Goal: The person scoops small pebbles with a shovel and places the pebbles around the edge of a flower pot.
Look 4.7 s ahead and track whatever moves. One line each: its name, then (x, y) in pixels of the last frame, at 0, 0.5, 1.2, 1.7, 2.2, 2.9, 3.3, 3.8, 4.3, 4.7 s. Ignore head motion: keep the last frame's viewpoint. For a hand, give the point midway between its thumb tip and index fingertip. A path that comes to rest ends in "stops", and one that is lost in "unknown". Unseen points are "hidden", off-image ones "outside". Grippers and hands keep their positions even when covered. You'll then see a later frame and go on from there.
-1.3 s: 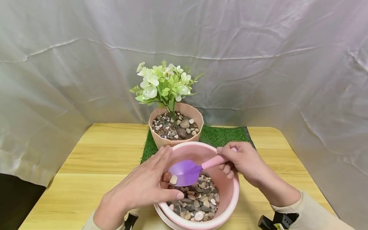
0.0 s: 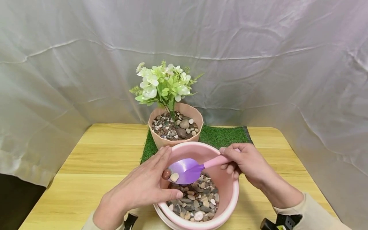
purple shovel with pink handle: (201, 167) (215, 155) (226, 120) (227, 116) (226, 113) (218, 107) (216, 109) (211, 128) (203, 164) (196, 167)
reddish-brown and cream pebble pair: (171, 176) (183, 161) (198, 122) (201, 119) (197, 123) (191, 126) stops
right hand: (221, 155) (235, 142) (245, 110) (245, 105) (243, 102) (230, 97) (228, 99) (231, 115) (212, 153) (206, 165)

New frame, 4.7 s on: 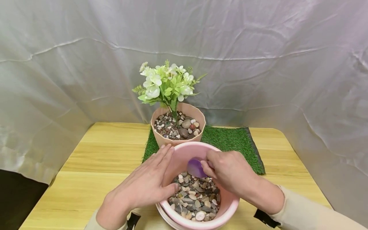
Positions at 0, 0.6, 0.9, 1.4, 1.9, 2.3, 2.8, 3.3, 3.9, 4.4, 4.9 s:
purple shovel with pink handle: (198, 167) (196, 171) (196, 174) (192, 172) (194, 180) (210, 178) (206, 183) (198, 181) (193, 179) stops
right hand: (208, 165) (204, 166) (205, 167) (202, 166) (205, 167) (217, 165) (214, 166) (207, 164) (201, 166) stops

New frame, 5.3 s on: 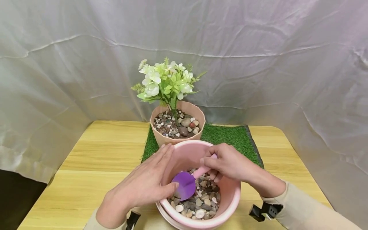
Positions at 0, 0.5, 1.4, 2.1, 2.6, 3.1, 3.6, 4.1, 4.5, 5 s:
purple shovel with pink handle: (192, 178) (194, 179) (197, 178) (210, 167) (208, 182) (204, 186) (198, 184) (194, 183) (194, 183) (195, 175)
right hand: (203, 164) (206, 162) (212, 160) (225, 153) (213, 170) (210, 169) (207, 168) (201, 167) (203, 166) (209, 159)

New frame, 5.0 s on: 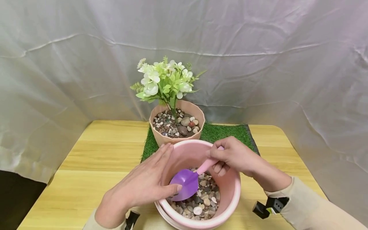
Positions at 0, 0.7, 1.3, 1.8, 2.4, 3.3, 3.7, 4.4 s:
purple shovel with pink handle: (195, 175) (199, 164) (218, 149) (222, 123) (226, 114) (219, 117) (212, 144) (202, 166)
small bunch of white and gray pebbles: hidden (169, 172) (186, 153) (192, 124) (196, 125) hidden hidden hidden
right hand: (208, 158) (219, 150) (239, 135) (241, 111) (243, 103) (236, 108) (227, 131) (210, 156)

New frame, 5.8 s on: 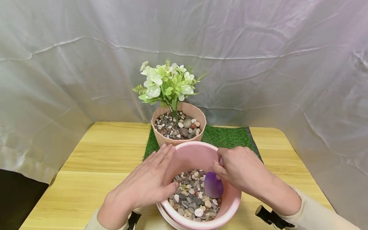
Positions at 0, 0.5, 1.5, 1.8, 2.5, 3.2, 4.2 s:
purple shovel with pink handle: (214, 183) (210, 188) (196, 181) (194, 180) (190, 184) (195, 184) (199, 167)
right hand: (219, 164) (214, 168) (204, 162) (200, 159) (199, 171) (204, 165) (216, 153)

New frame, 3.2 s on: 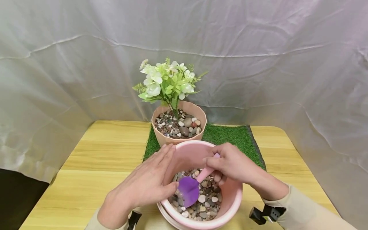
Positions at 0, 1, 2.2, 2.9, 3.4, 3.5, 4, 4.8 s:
purple shovel with pink handle: (195, 183) (199, 166) (217, 154) (215, 119) (213, 117) (215, 116) (218, 115) (214, 153)
scoopful of gray and tan pebbles: hidden (173, 176) (190, 159) (193, 123) (190, 131) stops
right hand: (205, 165) (217, 152) (239, 140) (232, 109) (231, 108) (233, 107) (236, 106) (229, 142)

